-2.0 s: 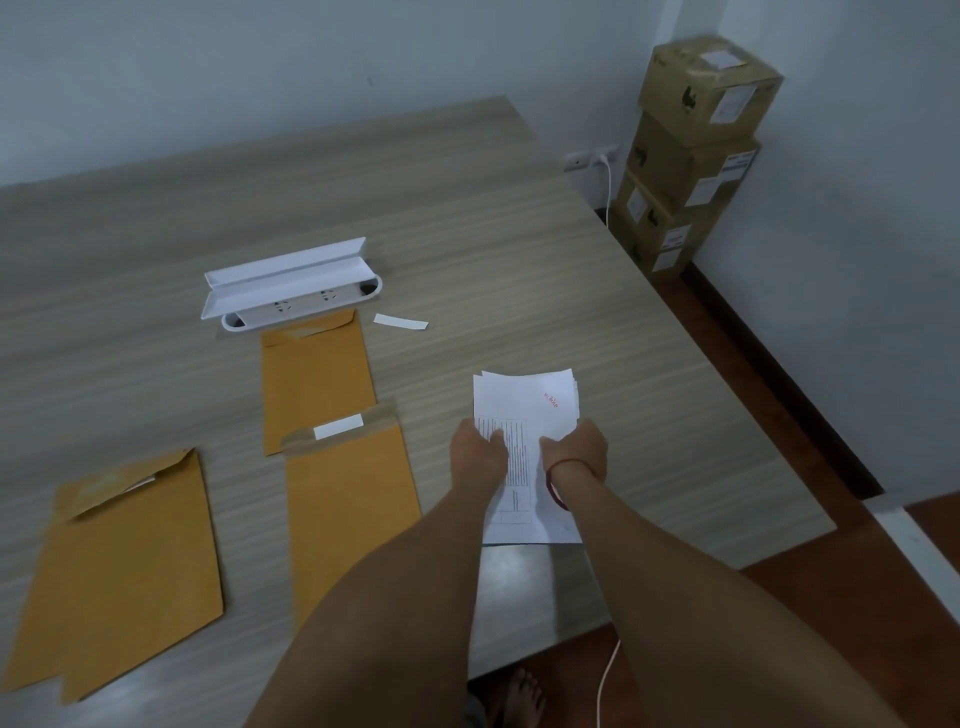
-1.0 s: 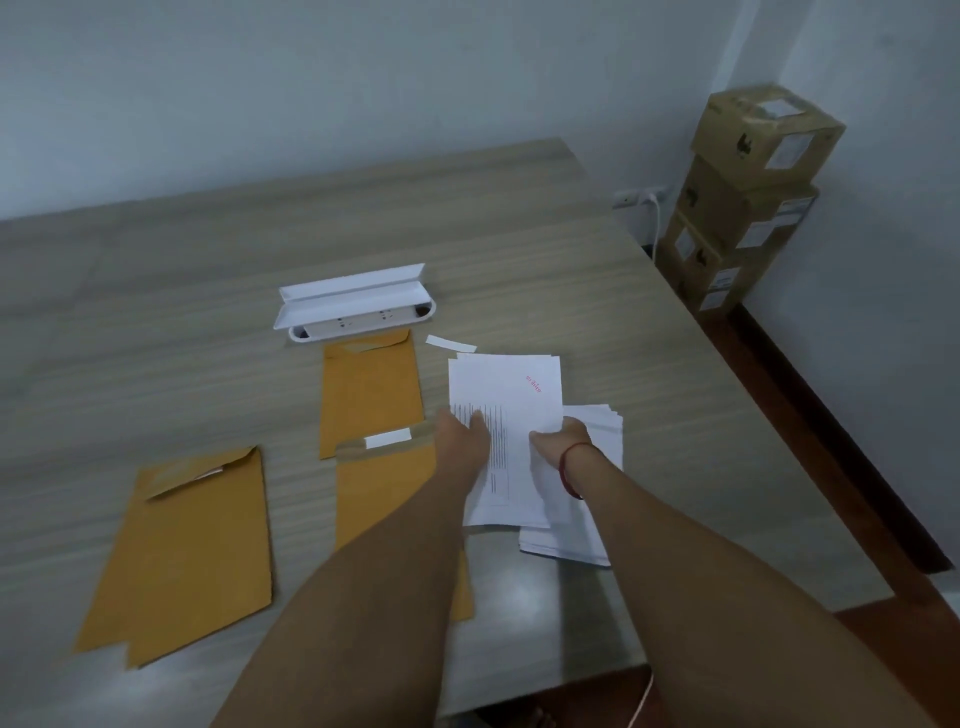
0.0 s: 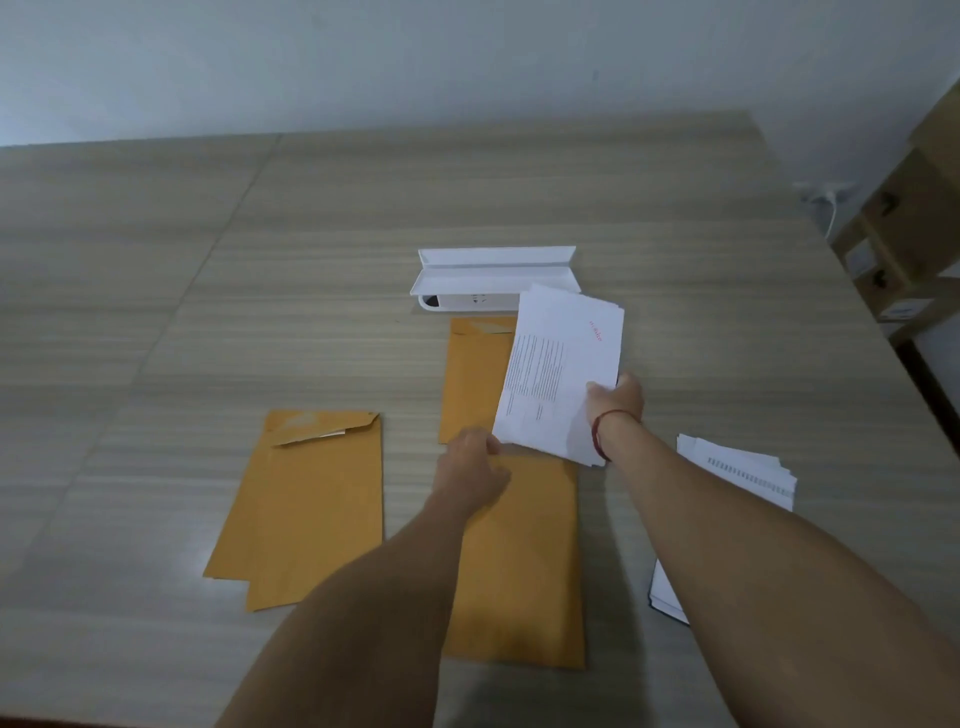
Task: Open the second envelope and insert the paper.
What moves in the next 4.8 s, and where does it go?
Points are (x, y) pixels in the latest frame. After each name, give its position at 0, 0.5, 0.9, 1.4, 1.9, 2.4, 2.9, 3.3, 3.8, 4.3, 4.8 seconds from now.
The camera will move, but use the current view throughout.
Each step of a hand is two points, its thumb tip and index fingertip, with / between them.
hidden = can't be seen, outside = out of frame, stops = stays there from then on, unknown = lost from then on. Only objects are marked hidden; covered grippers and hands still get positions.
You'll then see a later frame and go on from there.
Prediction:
white printed sheets with red mark: (559, 375) (547, 370) (545, 367) (532, 377) (525, 407) (523, 396) (526, 417) (528, 431) (536, 439) hidden hidden
brown envelope: (518, 548) (513, 546) (519, 541) (522, 537) (529, 535) (533, 528) (526, 534) (525, 543) (534, 550) (542, 546) (520, 550)
left hand: (504, 469)/(498, 451) (526, 499)/(509, 454) (520, 496)/(509, 464) (512, 462)/(514, 455) (520, 442)/(519, 444) (515, 436)/(519, 441) (514, 442)/(519, 443) (510, 449)/(516, 452) (519, 449)/(519, 443) (514, 439)/(522, 441) (518, 441)/(517, 439)
right hand: (596, 386)/(598, 382) (579, 388)/(578, 382) (572, 387)/(576, 381) (562, 394)/(563, 387) (555, 389)/(560, 390) (568, 383)/(569, 383) (567, 417)/(566, 410) (568, 428)/(552, 423) (562, 432)/(548, 433) (557, 425)/(543, 427) (561, 448)/(533, 451)

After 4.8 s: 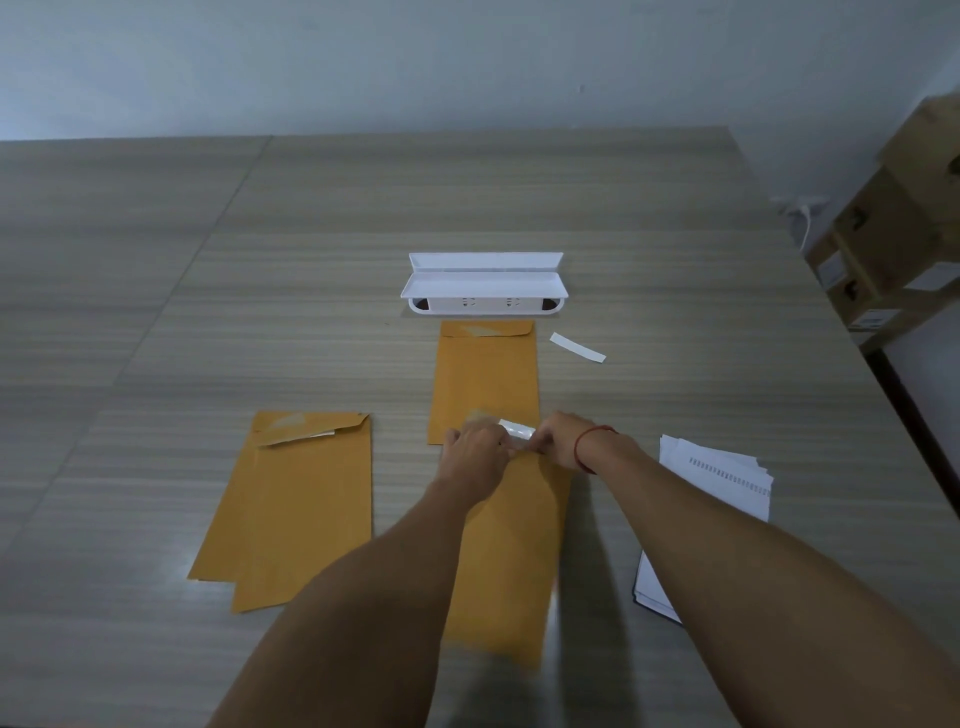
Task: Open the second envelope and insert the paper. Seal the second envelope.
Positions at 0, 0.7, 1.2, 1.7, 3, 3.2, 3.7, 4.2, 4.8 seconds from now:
brown envelope: (510, 543) (534, 559) (526, 559) (524, 560) (520, 566) (521, 568) (523, 569) (524, 566) (489, 438)
white adhesive backing strip: (516, 429) (513, 447) (516, 449) (516, 449) (573, 403) stops
left hand: (507, 441)/(506, 439) (496, 469)/(482, 446) (496, 464)/(483, 438) (493, 466)/(481, 431) (504, 488)/(495, 454) (512, 519)/(512, 475) (507, 526)/(478, 480) (513, 537)/(442, 518) (474, 408)/(423, 392)
right hand: (549, 448)/(521, 452) (541, 464)/(534, 461) (529, 450)/(536, 442) (529, 448)/(537, 447) (542, 462)/(535, 458) (555, 494)/(533, 489) (567, 527)/(563, 477) (556, 527)/(582, 509) (523, 421)/(528, 408)

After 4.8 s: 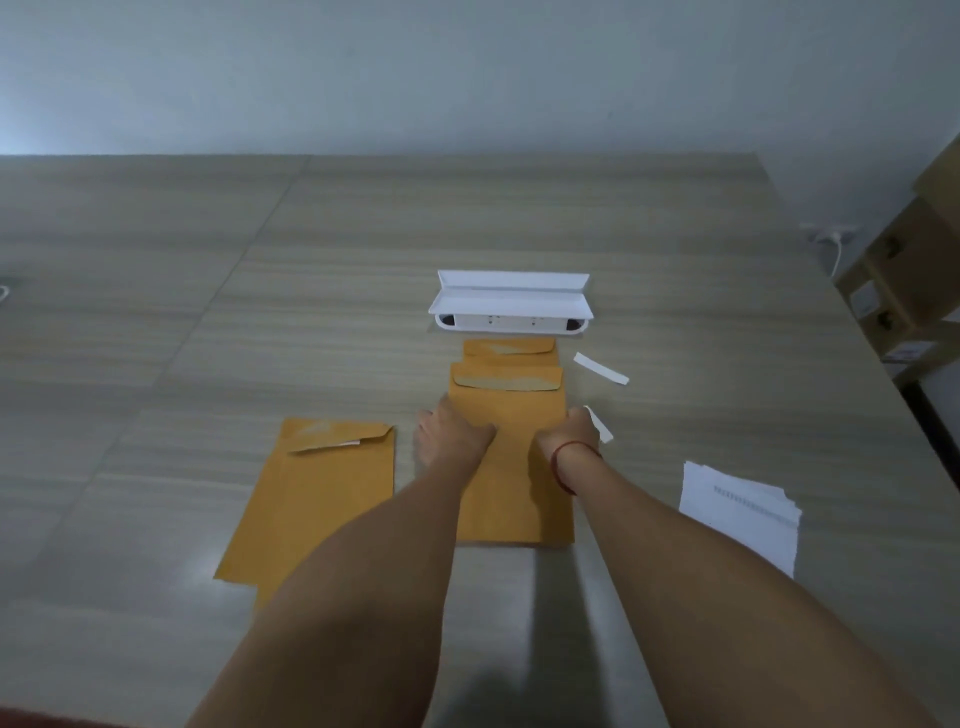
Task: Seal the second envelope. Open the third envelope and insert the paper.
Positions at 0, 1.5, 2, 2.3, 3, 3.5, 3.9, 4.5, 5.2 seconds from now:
white sheets with two printed bands: (739, 525) (739, 525) (739, 525) (739, 525) (739, 525) (739, 525) (739, 525) (739, 525) (714, 554)
brown envelope: (510, 452) (509, 398) stops
brown envelope: (330, 492) (327, 512) (335, 518) (383, 520) (548, 619) (553, 613) (555, 607) (556, 610) (585, 608)
left hand: (497, 422)/(447, 404) (308, 491)/(275, 494) (323, 489)/(284, 485) (380, 483)/(341, 473) (516, 564)/(492, 537) (542, 539)/(535, 476) (546, 542)/(526, 469) (546, 540)/(520, 467) (693, 563)/(664, 549)
right hand: (545, 437)/(550, 424) (365, 481)/(383, 482) (383, 488)/(397, 488) (447, 487)/(441, 492) (600, 577)/(606, 548) (573, 576)/(576, 534) (575, 530)/(559, 469) (579, 527)/(578, 477) (761, 585)/(782, 582)

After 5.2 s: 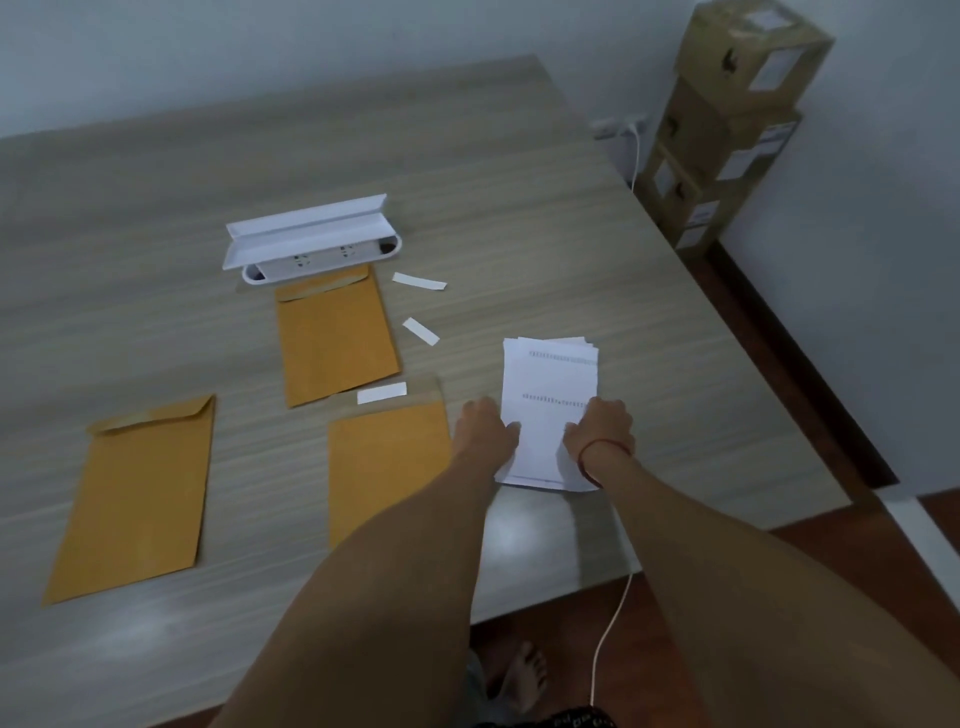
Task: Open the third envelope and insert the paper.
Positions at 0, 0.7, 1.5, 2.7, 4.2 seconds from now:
white sheets with two printed bands: (547, 413) (542, 417) (541, 414) (398, 356) (395, 326)
brown envelope: (389, 465) (389, 465) (389, 465) (389, 465) (363, 473)
left hand: (517, 420)/(496, 419) (524, 434)/(490, 414) (527, 410)/(484, 407) (328, 384)/(317, 369) (374, 408)/(371, 415)
right hand: (571, 418)/(590, 411) (576, 419)/(587, 413) (578, 418)/(582, 399) (428, 366)/(425, 368) (416, 342)/(414, 340)

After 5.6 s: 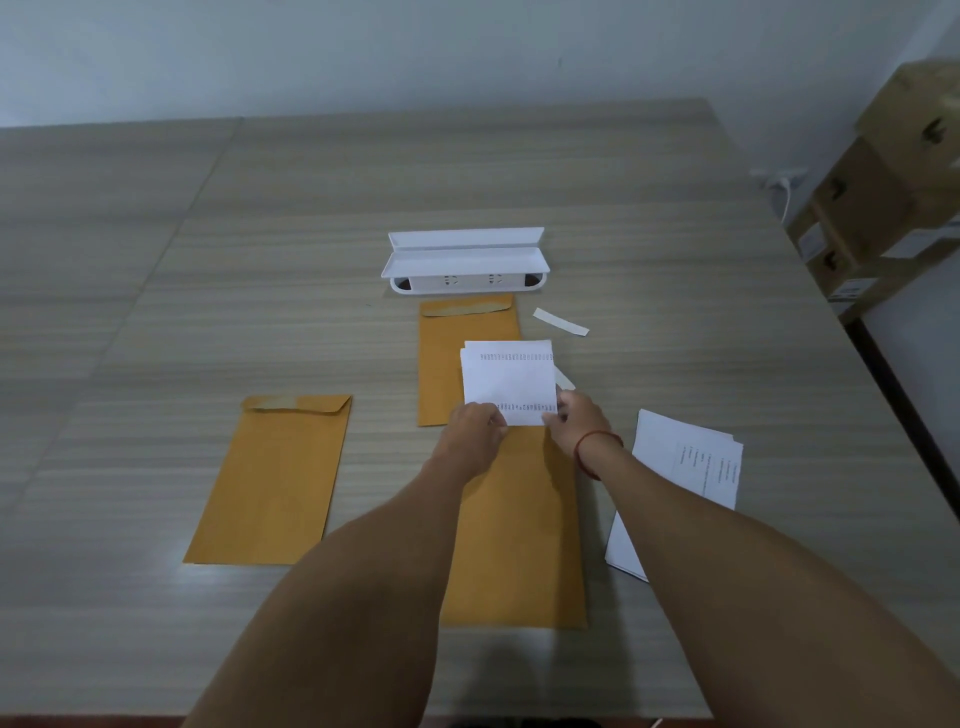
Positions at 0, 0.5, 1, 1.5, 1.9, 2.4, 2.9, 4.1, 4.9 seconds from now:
white sheets with two printed bands: (510, 393) (509, 399) (517, 408) (520, 427) hidden hidden hidden hidden hidden
brown envelope: (516, 521) (526, 522) (522, 525) (513, 531) (509, 531) (512, 550) stops
white adhesive backing strip: hidden hidden hidden hidden (512, 415) (512, 432) (507, 433) (551, 396) (551, 396)
left hand: (499, 427)/(498, 433) (504, 428)/(503, 434) (507, 431)/(508, 437) (499, 430)/(500, 427) (494, 423)/(495, 429) (497, 456)/(489, 442) (498, 462)/(475, 420) (501, 467)/(482, 412) (489, 500)/(485, 453)
right hand: (545, 413)/(543, 409) (546, 403)/(547, 400) (556, 399)/(547, 394) (555, 433)/(533, 428) (533, 434)/(532, 437) (540, 451)/(531, 449) (526, 437)/(532, 431) (562, 438)/(538, 427) (558, 502)/(546, 455)

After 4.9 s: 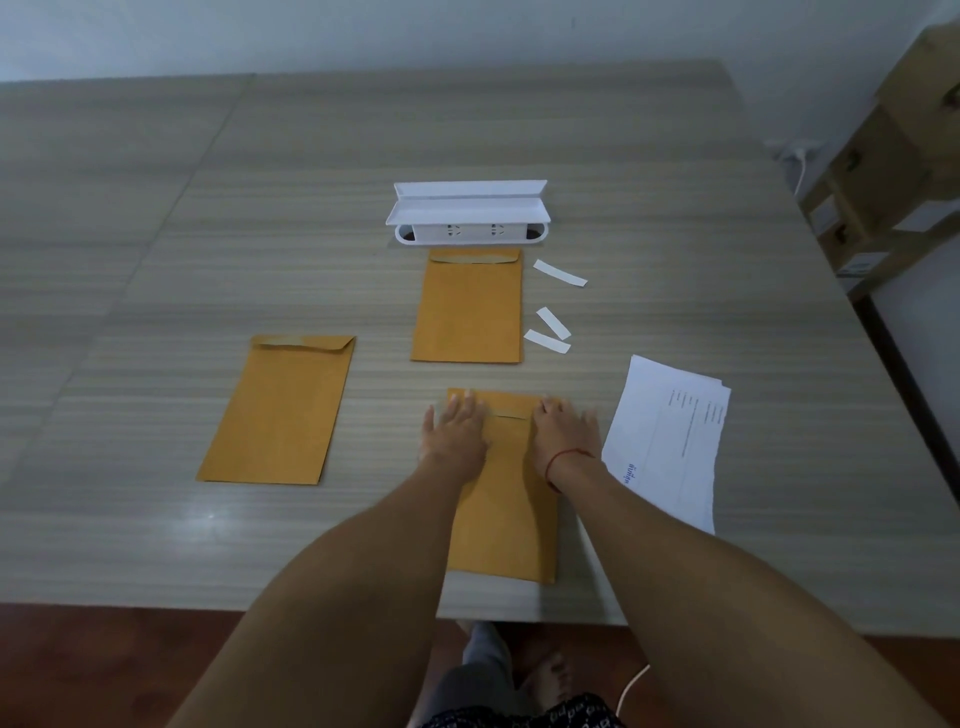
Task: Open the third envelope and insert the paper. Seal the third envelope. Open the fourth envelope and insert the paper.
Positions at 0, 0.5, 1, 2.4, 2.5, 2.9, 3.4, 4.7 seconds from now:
brown envelope: (504, 483) (502, 482) (499, 484) (469, 307) stops
brown envelope: (282, 408) (282, 408) (282, 408) (282, 408) (282, 408) (312, 411) (330, 413) (499, 479)
left hand: (482, 433)/(480, 391) (483, 439)/(460, 399) (485, 460)/(424, 436) (441, 280)/(411, 279) (425, 283)/(393, 281) (275, 369)/(257, 387) (259, 405)/(229, 406) (474, 446)/(461, 422)
right hand: (548, 437)/(538, 395) (547, 445)/(537, 402) (526, 458)/(557, 439) (482, 285)/(492, 279) (469, 285)/(479, 278) (343, 379)/(353, 374) (316, 405)/(330, 398) (540, 449)/(529, 443)

